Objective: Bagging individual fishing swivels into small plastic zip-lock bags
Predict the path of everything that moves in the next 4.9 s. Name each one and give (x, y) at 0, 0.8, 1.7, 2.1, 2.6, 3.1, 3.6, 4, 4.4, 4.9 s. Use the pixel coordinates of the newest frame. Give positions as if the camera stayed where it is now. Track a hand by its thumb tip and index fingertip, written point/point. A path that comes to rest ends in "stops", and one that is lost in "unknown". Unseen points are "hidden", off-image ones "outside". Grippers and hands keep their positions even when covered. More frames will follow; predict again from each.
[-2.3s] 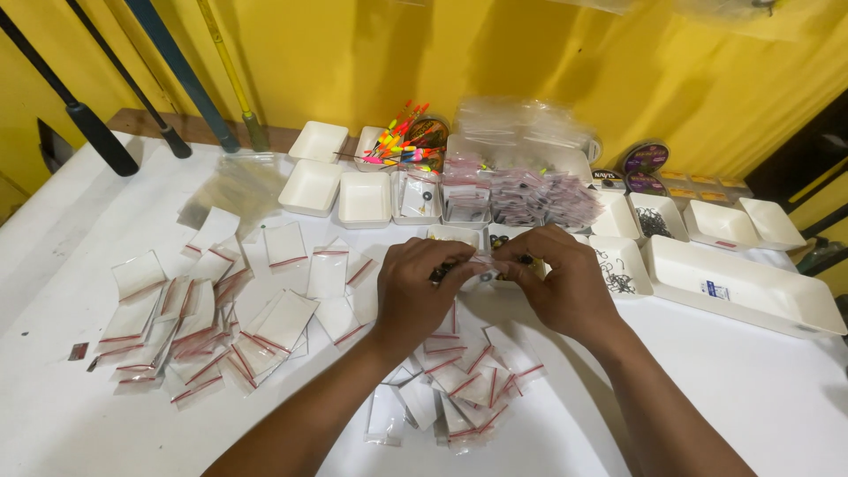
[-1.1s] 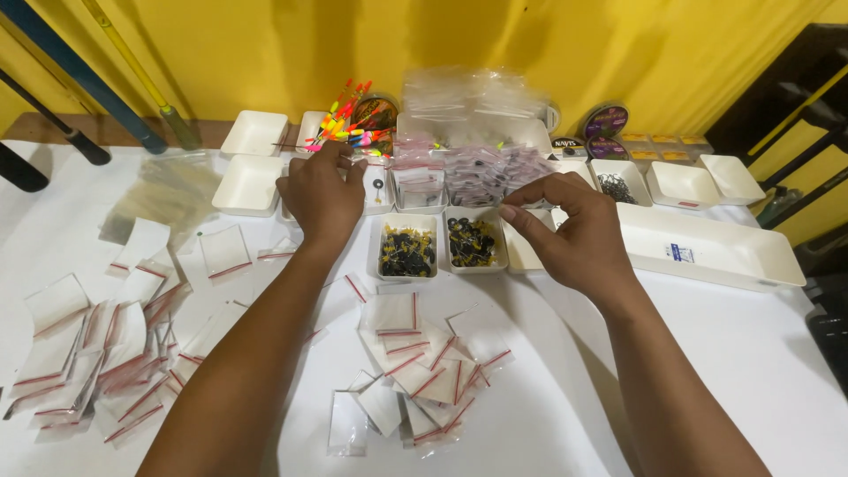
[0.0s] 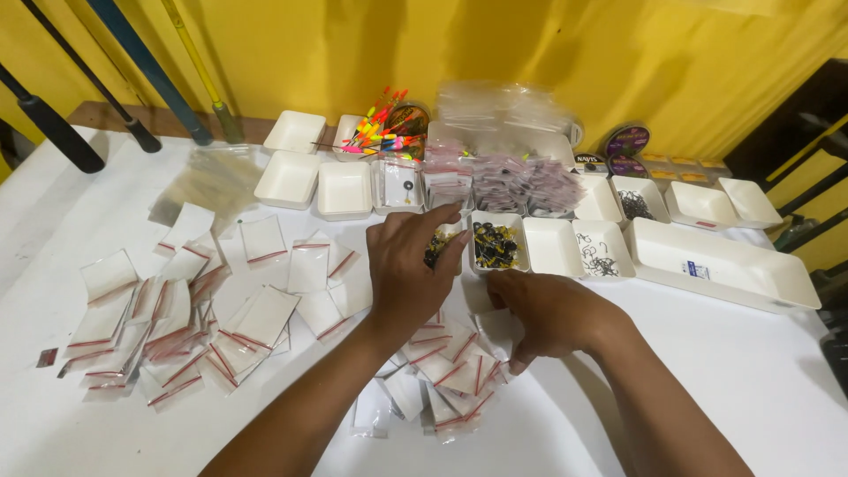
small zip-lock bag with white card: (496, 331) (494, 275) (460, 245) (451, 237) (454, 233) (459, 244) (469, 247) (480, 258) (470, 261) (468, 255)
left hand: (466, 235)/(458, 208) (496, 277)/(505, 242) (467, 247)/(458, 246) (451, 229)/(457, 231) (444, 232)/(451, 225) (467, 246)/(467, 240) (489, 263)/(449, 197) (493, 272)/(483, 231) (486, 265)/(477, 228) (485, 263)/(475, 229)
right hand: (520, 365)/(495, 304) (515, 273)/(521, 246) (494, 264)/(494, 233) (489, 261)/(503, 223) (482, 257)/(488, 226) (487, 242)/(494, 235) (502, 242)/(498, 238) (495, 247)/(490, 251) (486, 251)/(484, 254) (476, 267)/(473, 265)

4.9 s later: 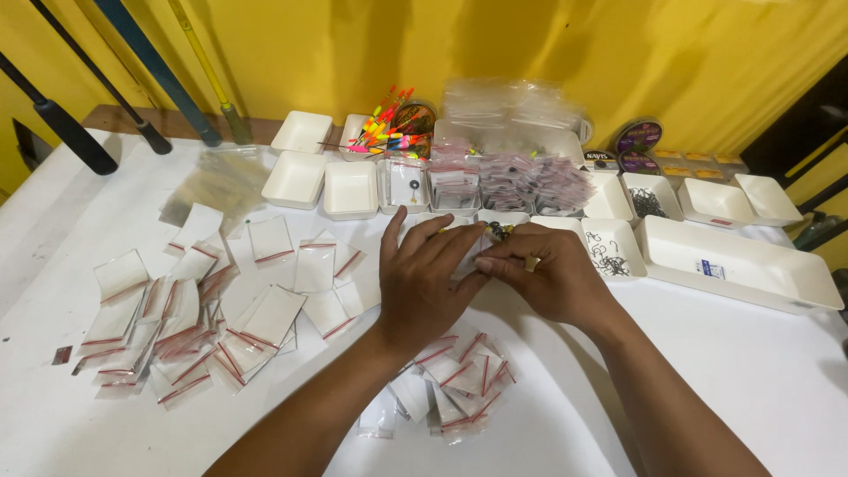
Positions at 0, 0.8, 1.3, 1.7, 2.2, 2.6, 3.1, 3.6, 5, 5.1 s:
small zip-lock bag with white card: (474, 254) (454, 240) (456, 239) (464, 245) (461, 247) (463, 245) (464, 250) (470, 246) (403, 173) (406, 176)
black and brass fishing swivel: hidden hidden hidden (503, 233) (528, 209) (502, 229) (481, 227) hidden (410, 168) (413, 171)
left hand: (491, 262)/(481, 228) (468, 246)/(454, 213) (471, 249)/(457, 215) (475, 259)/(469, 223) (477, 257)/(465, 223) (479, 255)/(467, 223) (480, 259)/(470, 225) (494, 263)/(477, 225) (393, 162)/(384, 156) (400, 165)/(388, 157)
right hand: (482, 266)/(479, 264) (516, 236)/(514, 227) (510, 248)/(512, 232) (513, 236)/(518, 228) (534, 211)/(541, 194) (508, 232)/(513, 218) (490, 239)/(484, 235) (494, 251)/(492, 244) (527, 222)/(534, 209) (528, 222)/(534, 209)

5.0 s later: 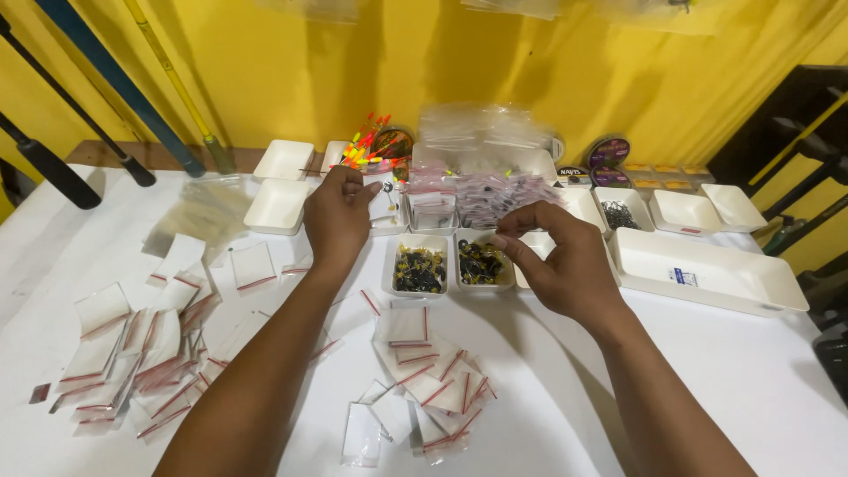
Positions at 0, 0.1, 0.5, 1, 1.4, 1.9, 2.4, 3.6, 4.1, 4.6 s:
small zip-lock bag with white card: (408, 325) (408, 325) (408, 325) (408, 325) (401, 323) (449, 292) (450, 257) (451, 251) (458, 256) (464, 253)
left hand: (371, 185)/(363, 180) (378, 188)/(367, 181) (384, 196)/(369, 176) (385, 185)/(376, 175) (418, 209)/(414, 199) (474, 275)/(460, 240) (467, 278)/(460, 222) (449, 237)/(447, 241) (451, 248)/(456, 247) (485, 274)/(470, 220)
right hand: (498, 240)/(504, 227) (500, 240)/(505, 228) (495, 244)/(498, 232) (420, 343)/(400, 309) (429, 345)/(419, 331) (485, 289)/(472, 287) (477, 274)/(466, 269) (470, 267)/(478, 232) (465, 269)/(475, 249) (484, 255)/(474, 251)

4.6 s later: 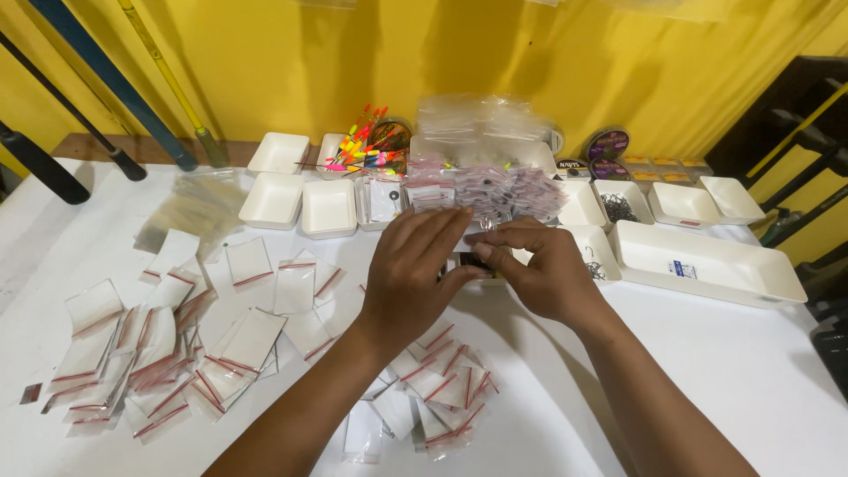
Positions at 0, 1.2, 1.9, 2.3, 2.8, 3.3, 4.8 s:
small zip-lock bag with white card: (465, 246) (438, 248) (448, 252) (448, 252) (449, 255) (445, 253) (388, 199)
black and brass fishing swivel: hidden hidden (507, 223) (496, 229) (480, 232) (460, 251) (389, 194)
left hand: (487, 267)/(472, 213) (450, 257)/(439, 227) (463, 262)/(452, 226) (466, 262)/(454, 225) (466, 262)/(453, 226) (470, 260)/(453, 224) (373, 183)/(372, 177)
right hand: (485, 248)/(475, 244) (498, 264)/(502, 258) (511, 225)/(507, 208) (505, 225)/(507, 213) (490, 236)/(495, 224) (475, 243)/(473, 235) (511, 224)/(516, 213)

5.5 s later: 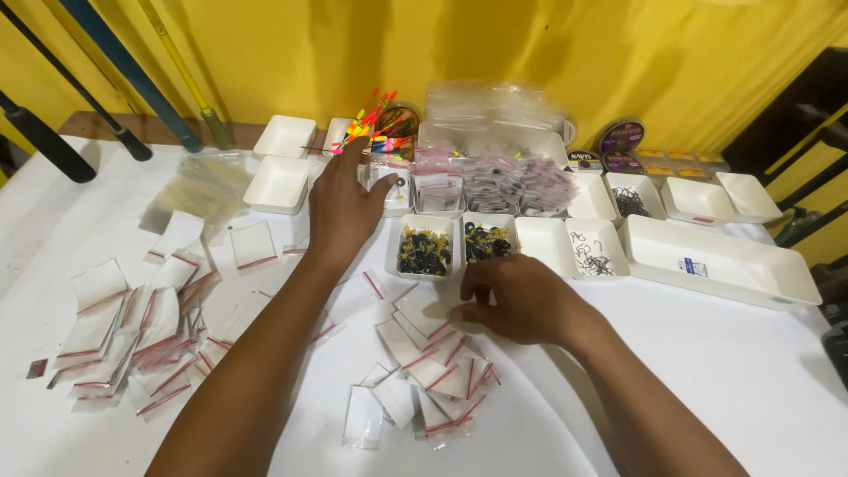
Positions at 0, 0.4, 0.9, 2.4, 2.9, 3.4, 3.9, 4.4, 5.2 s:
small zip-lock bag with white card: (424, 309) (414, 305) (463, 255) (466, 241) (441, 241) (445, 244) (450, 247) stops
black and brass fishing swivel: hidden hidden hidden hidden hidden hidden (510, 221) (512, 207) (483, 218)
left hand: (388, 178)/(365, 141) (405, 203)/(382, 166) (488, 267)/(483, 246) (482, 258)/(475, 218) (463, 251)/(451, 215) (466, 256)/(457, 220) (473, 259)/(463, 222) (478, 264)/(467, 226) (470, 257)/(454, 234)
right hand: (461, 312)/(465, 300) (442, 325)/(453, 309) (488, 258)/(497, 249) (478, 261)/(468, 251) (521, 227)/(518, 214) (515, 255)/(520, 246) (518, 220)/(525, 216) (522, 208)/(513, 200) (490, 226)/(497, 203)

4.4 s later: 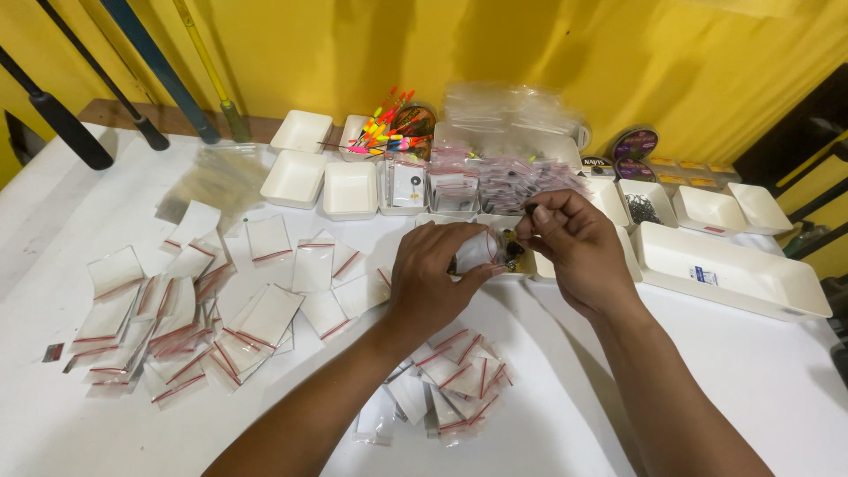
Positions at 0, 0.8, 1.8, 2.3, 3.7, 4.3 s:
small zip-lock bag with white card: (477, 250) (473, 249) (473, 252) (467, 249) (412, 183) (410, 185)
black and brass fishing swivel: (530, 209) (502, 219) (482, 240) (472, 250) hidden (416, 179)
left hand: (493, 265)/(484, 226) (486, 258)/(471, 235) (486, 260)/(472, 236) (479, 257)/(464, 230) (415, 177)/(399, 158) (428, 196)/(399, 162)
right hand: (539, 211)/(529, 203) (509, 227)/(516, 205) (492, 238)/(493, 230) (488, 239)/(492, 227) (540, 211)/(543, 206) (445, 342)/(468, 319)

